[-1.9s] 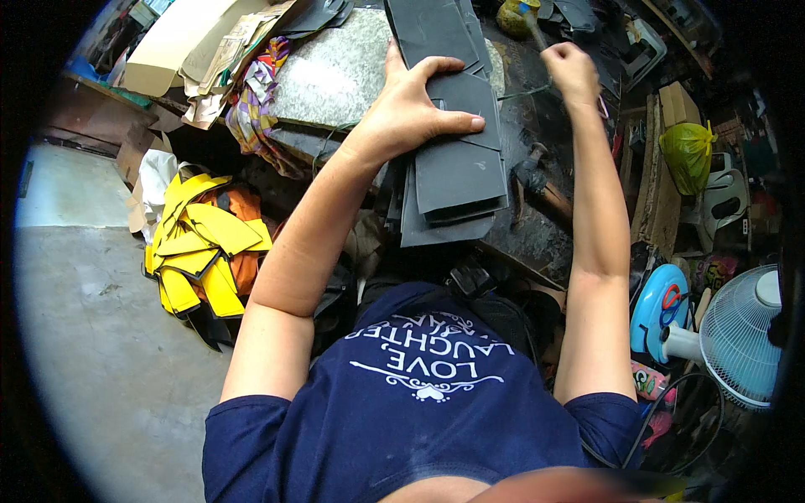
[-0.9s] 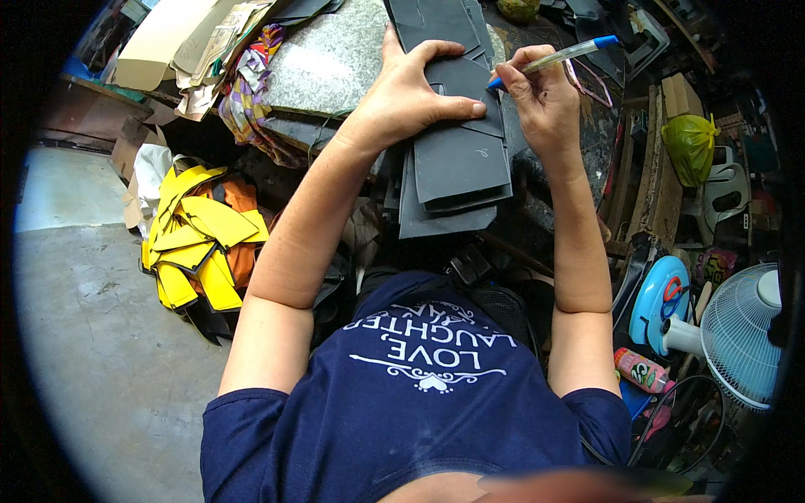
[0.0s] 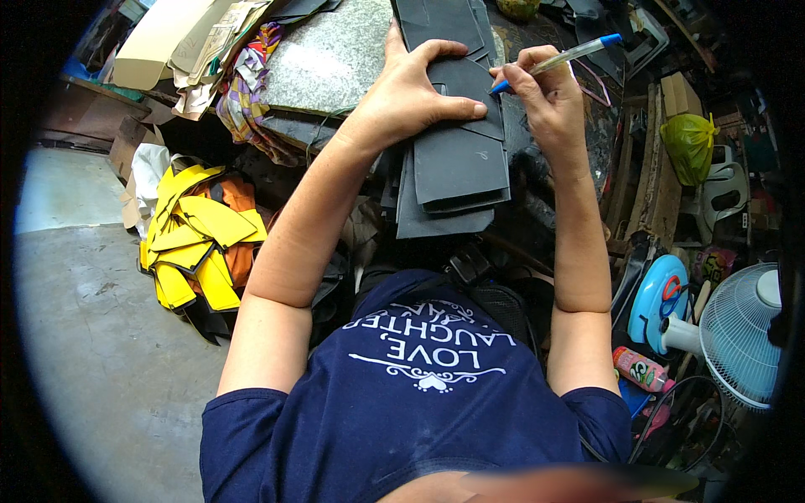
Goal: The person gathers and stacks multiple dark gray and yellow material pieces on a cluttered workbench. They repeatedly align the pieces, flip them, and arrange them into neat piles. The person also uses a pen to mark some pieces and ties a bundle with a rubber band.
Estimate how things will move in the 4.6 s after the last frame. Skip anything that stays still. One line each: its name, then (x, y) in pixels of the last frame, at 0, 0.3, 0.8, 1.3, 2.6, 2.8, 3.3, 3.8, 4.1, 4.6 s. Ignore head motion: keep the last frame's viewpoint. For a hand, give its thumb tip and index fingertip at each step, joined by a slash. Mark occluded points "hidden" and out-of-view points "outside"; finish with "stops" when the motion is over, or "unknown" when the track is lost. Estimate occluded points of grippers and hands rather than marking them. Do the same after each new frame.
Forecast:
blue-capped ballpoint pen: (556, 60) (572, 55) (541, 34) (547, 36) (546, 44) (538, 42) (538, 44) (572, 42) (574, 48) (534, 33)
stack of dark gray material pieces: (453, 98) (448, 93) (442, 89) stops
left hand: (477, 117)/(456, 48) (471, 113)/(453, 46) (460, 109)/(449, 46) (464, 115)/(454, 49) (460, 110)/(450, 48) stops
right hand: (508, 68)/(513, 59) (538, 54)/(532, 47) (498, 53)/(499, 46) (500, 53)/(501, 49) (504, 58)/(504, 53) (499, 62)/(499, 56) (499, 63)/(499, 58) (543, 40)/(535, 36) (526, 52)/(524, 45) (491, 60)/(496, 51)

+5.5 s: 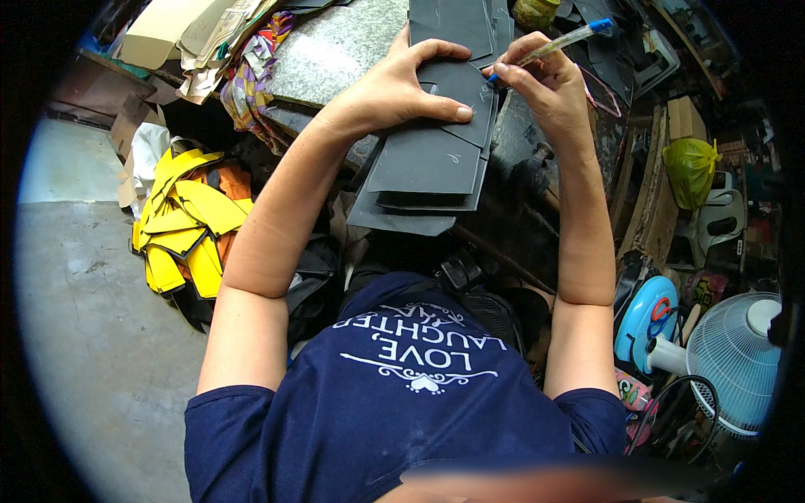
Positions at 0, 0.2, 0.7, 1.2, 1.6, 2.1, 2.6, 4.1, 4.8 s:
blue-capped ballpoint pen: (548, 48) (550, 48) (556, 76) hidden hidden hidden (542, 83) stops
stack of dark gray material pieces: (447, 93) (448, 94) (449, 89) (451, 83) (455, 86) (459, 78) (454, 90) (453, 78) (455, 69)
thin green tying cord: (516, 82) (516, 82) (516, 82) (516, 82) (518, 87) (429, 34) (410, 99) (491, 43) (461, 34)
left hand: (466, 120)/(464, 58) (465, 120)/(463, 56) (464, 116)/(463, 54) (466, 113)/(463, 53) (470, 120)/(459, 44) (484, 118)/(430, 21) (371, 130)/(369, 107) (501, 26)/(479, 18) (487, 12)/(466, 7)
right hand: (499, 67)/(503, 60) (499, 69)/(504, 63) (548, 104)/(554, 91) (519, 64)/(531, 83) (537, 70)/(525, 71) (451, 47)/(448, 35) (446, 60)/(435, 40) (445, 105)/(449, 81) (442, 39)/(460, 43)

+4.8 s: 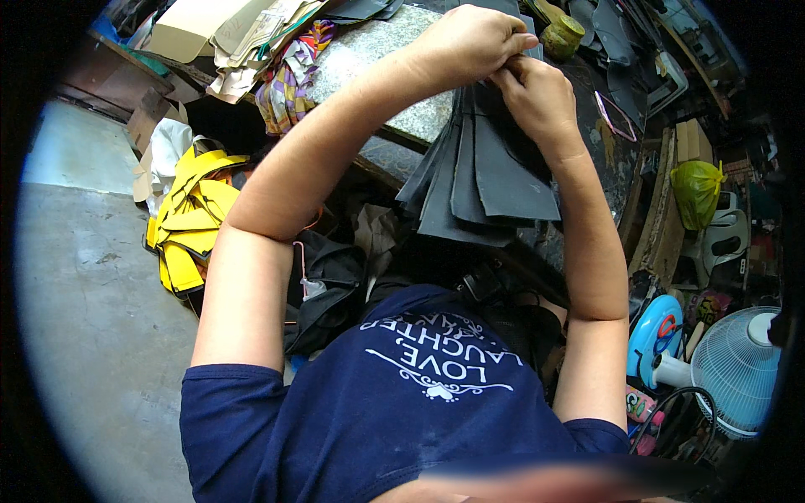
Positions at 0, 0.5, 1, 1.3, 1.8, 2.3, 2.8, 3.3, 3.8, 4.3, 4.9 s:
thin green tying cord: (506, 63) (497, 76) (498, 68) (491, 73) (494, 73) (475, 81) (472, 83) (464, 64) (459, 57) (473, 77) (471, 87)
left hand: (529, 44)/(508, 36) (486, 75)/(478, 64) (493, 67)/(481, 66) (490, 66)/(478, 58) (474, 70)/(457, 62) (452, 64)/(451, 78) (474, 74)/(478, 80) (466, 74)/(465, 79) (465, 74)/(459, 70) (467, 73)/(471, 78) (453, 81)/(443, 83)
right hand: (485, 65)/(498, 69) (503, 59)/(499, 62) (503, 77)/(503, 48) (494, 76)/(501, 74) (523, 76)/(523, 74) (512, 81)/(507, 74) (484, 38)/(481, 5) (473, 77)/(466, 50) (475, 73)/(475, 66) (481, 82)/(482, 74) (490, 90)/(494, 84)

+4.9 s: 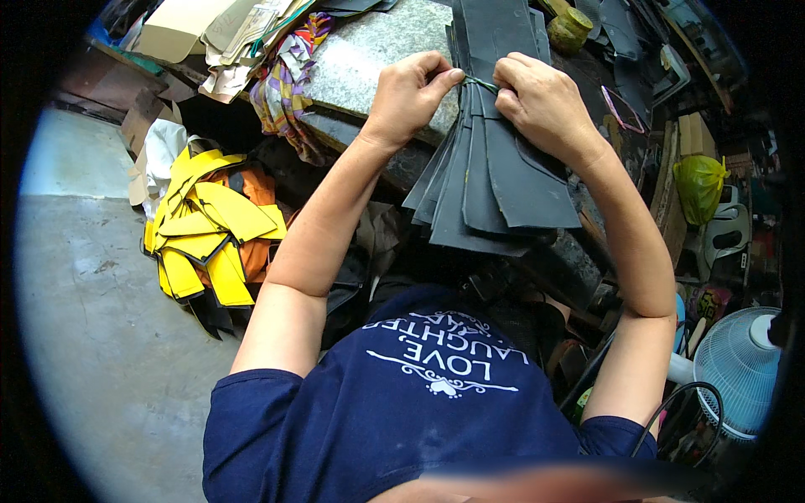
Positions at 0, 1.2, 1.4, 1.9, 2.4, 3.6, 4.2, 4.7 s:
thin green tying cord: (479, 83) (479, 82) (479, 79) (477, 82) (479, 80) (489, 80) (492, 81) (504, 86)
left hand: (460, 76)/(449, 78) (464, 81)/(451, 82) (462, 83)/(451, 83) (456, 77)/(442, 75) (458, 80)/(444, 81) (469, 79)/(455, 77) (462, 83)/(451, 84) (442, 93)/(441, 90)
right hand: (500, 87)/(503, 80) (493, 90)/(497, 78) (500, 71)/(492, 64) (509, 85)/(495, 58) (504, 77)/(497, 74) (500, 68)/(527, 86) (523, 80)/(535, 93) (578, 162)/(560, 140)

